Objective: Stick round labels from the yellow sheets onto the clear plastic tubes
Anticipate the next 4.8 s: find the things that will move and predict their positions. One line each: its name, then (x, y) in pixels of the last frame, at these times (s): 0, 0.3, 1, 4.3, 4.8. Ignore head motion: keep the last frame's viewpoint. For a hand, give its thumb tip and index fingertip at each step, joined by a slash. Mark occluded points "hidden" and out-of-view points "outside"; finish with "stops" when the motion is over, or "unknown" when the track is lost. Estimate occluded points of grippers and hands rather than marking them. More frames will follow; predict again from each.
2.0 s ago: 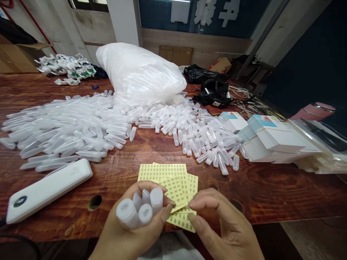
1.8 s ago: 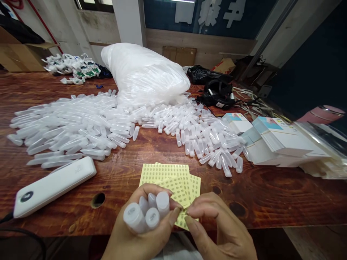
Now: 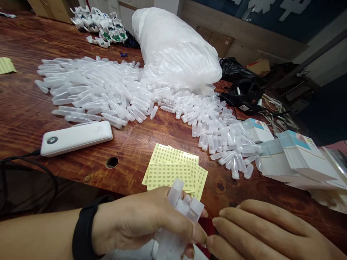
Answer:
left hand: (207, 248)/(211, 234) (207, 237)/(201, 226) (190, 226)/(188, 218) (175, 164)/(173, 162) (174, 168)/(175, 168)

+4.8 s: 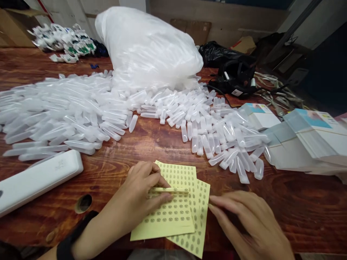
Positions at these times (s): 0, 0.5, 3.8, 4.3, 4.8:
yellow label sheet: (164, 213) (163, 205) outside hidden hidden
left hand: (166, 191)/(167, 191) (166, 191)/(168, 189) outside (149, 257)/outside unknown
right hand: (213, 206)/(206, 198) (192, 189)/(189, 189) unknown

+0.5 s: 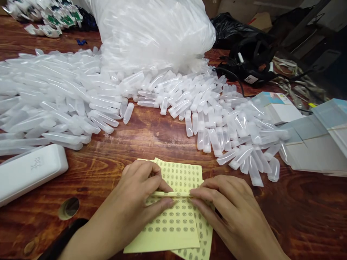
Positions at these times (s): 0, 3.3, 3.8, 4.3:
yellow label sheet: (164, 220) outside hidden hidden
left hand: (166, 193)/(169, 192) outside outside unknown

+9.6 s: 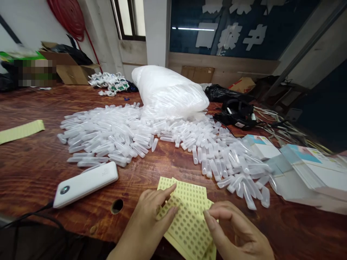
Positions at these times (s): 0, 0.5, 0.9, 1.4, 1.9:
yellow label sheet: (187, 224) (176, 216) (176, 216) hidden hidden
clear plastic tube: hidden hidden (167, 166) (204, 244) (210, 258)
left hand: (172, 205)/(175, 187) (160, 144)/(158, 140) (174, 166)/(175, 167) outside/(213, 248) outside/(214, 259)

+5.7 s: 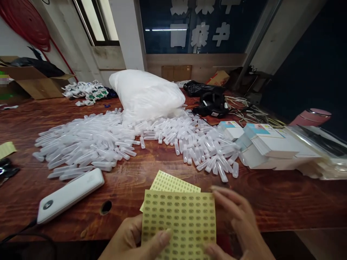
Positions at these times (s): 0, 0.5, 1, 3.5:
yellow label sheet: (179, 224) (182, 233) (183, 239) (159, 239)
right hand: (206, 242)/(209, 197) (190, 256)/(185, 225) (191, 246)/(188, 241) (173, 226)/(170, 224)

